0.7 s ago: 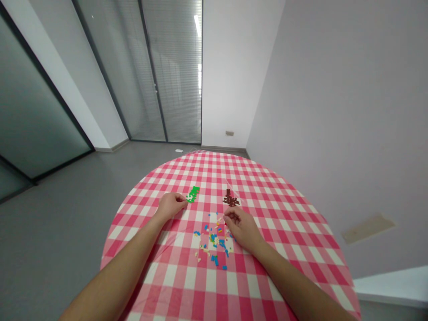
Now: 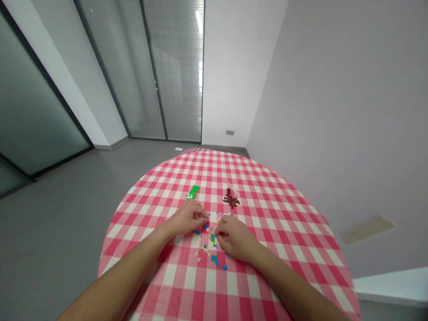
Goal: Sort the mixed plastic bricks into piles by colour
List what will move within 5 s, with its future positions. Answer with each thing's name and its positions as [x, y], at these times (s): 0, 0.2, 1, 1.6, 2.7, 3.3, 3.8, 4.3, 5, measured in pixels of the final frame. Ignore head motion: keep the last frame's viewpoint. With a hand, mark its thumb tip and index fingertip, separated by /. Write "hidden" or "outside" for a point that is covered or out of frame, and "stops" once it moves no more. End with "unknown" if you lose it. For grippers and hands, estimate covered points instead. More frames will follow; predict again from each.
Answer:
small green brick: [213, 237] [213, 237] [212, 240] [215, 224] [187, 198] [186, 201] [186, 201] [187, 200] hidden
left hand: [206, 219]/[209, 223] [206, 219]/[209, 224] [207, 218]/[209, 224] [214, 226]/[215, 230] [186, 200]/[188, 200] [184, 202]/[185, 204] stops
right hand: [220, 237]/[214, 239] [217, 240]/[211, 243] [214, 241]/[213, 247] [219, 226]/[214, 228] [225, 217]/[227, 220] [225, 218]/[227, 221] [224, 221]/[223, 222] [216, 236]/[207, 232] [217, 233]/[208, 229]

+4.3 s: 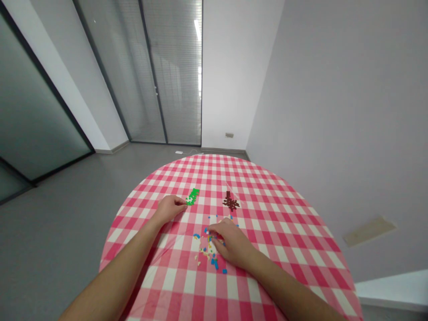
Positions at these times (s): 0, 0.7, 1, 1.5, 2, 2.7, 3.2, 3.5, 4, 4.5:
small green brick: hidden hidden [208, 234] [215, 227] [216, 227] [216, 225] [202, 213] [180, 204] [185, 204] [186, 204]
left hand: [186, 206]/[187, 209] [187, 204]/[186, 208] [185, 204]/[186, 207] [184, 203]/[186, 205] [191, 202]/[191, 203] [214, 224]/[216, 227] [198, 212]/[200, 214] [176, 203]/[177, 207] [184, 203]/[185, 206] [183, 205]/[185, 207]
right hand: [215, 239]/[207, 235] [216, 236]/[207, 232] [215, 239]/[210, 244] [217, 230]/[214, 231] [220, 229]/[217, 229] unknown

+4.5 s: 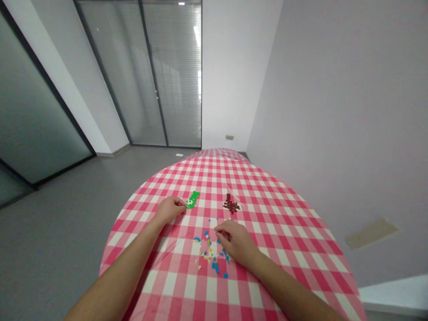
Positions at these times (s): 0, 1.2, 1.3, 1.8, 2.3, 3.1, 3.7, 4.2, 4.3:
small green brick: hidden hidden hidden [212, 250] [214, 241] [216, 228] [217, 229] [209, 219] [192, 206]
left hand: [184, 208]/[185, 210] [183, 209]/[186, 208] [184, 208]/[186, 209] [184, 207]/[186, 210] [184, 206]/[185, 209] [214, 227]/[215, 229] [216, 228]/[217, 232] [206, 218]/[207, 221] [191, 207]/[192, 210]
right hand: [218, 233]/[215, 234] [217, 255]/[215, 262] [217, 255]/[216, 262] [218, 251]/[214, 257] [221, 246]/[218, 251] [221, 232]/[218, 230] [219, 229]/[225, 226] [222, 223]/[227, 226] [226, 220]/[229, 224]

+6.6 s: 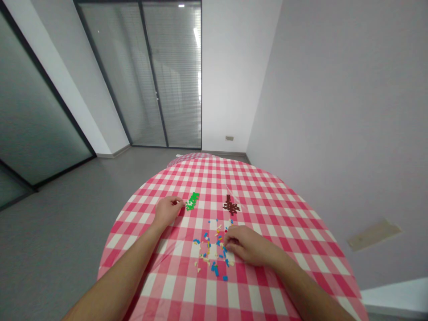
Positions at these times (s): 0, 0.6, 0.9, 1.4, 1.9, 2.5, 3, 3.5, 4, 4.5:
small green brick: [225, 245] [219, 229] [219, 230] [219, 231] [219, 232] [217, 236] [208, 222] [183, 208] stops
left hand: [183, 201]/[183, 204] [219, 230]/[220, 232] [219, 230]/[220, 231] [218, 230]/[219, 232] [220, 232]/[219, 236] [218, 238]/[217, 241] [205, 224]/[207, 226] [181, 208]/[179, 217] [183, 206]/[186, 207] [182, 207]/[186, 207]
right hand: [230, 245]/[225, 249] [222, 230]/[220, 233] [222, 230]/[220, 234] [221, 231]/[217, 237] [220, 232]/[218, 236] [220, 237]/[218, 237] [220, 234]/[219, 236] [221, 232]/[221, 234] stops

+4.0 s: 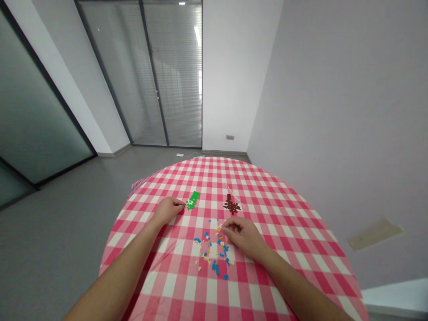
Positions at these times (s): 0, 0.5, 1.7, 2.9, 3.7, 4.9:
small green brick: hidden hidden [204, 246] [201, 227] [198, 219] [187, 209]
left hand: [184, 205]/[187, 206] [183, 206]/[186, 207] [206, 247]/[209, 251] [197, 230]/[200, 232] [193, 223]/[197, 223] [182, 211]/[187, 210]

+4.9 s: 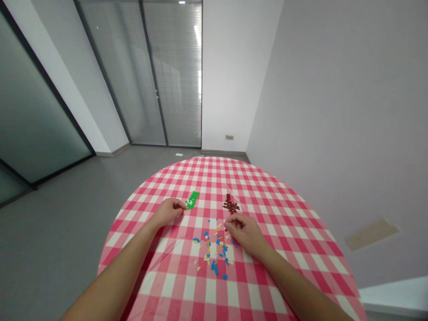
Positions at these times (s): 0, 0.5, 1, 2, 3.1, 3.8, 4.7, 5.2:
left hand: [182, 211]/[186, 210] [186, 209]/[181, 217] [186, 207]/[184, 213] [187, 204]/[189, 207] [187, 205]/[189, 207] [187, 205]/[189, 208] [195, 217]/[199, 219] [200, 222]/[203, 225]
right hand: [226, 224]/[225, 227] [226, 223]/[226, 226] [227, 223]/[226, 227] [241, 217]/[236, 217] [249, 215]/[243, 212] [249, 215]/[242, 207] [242, 221]/[235, 221] [236, 220]/[231, 218]

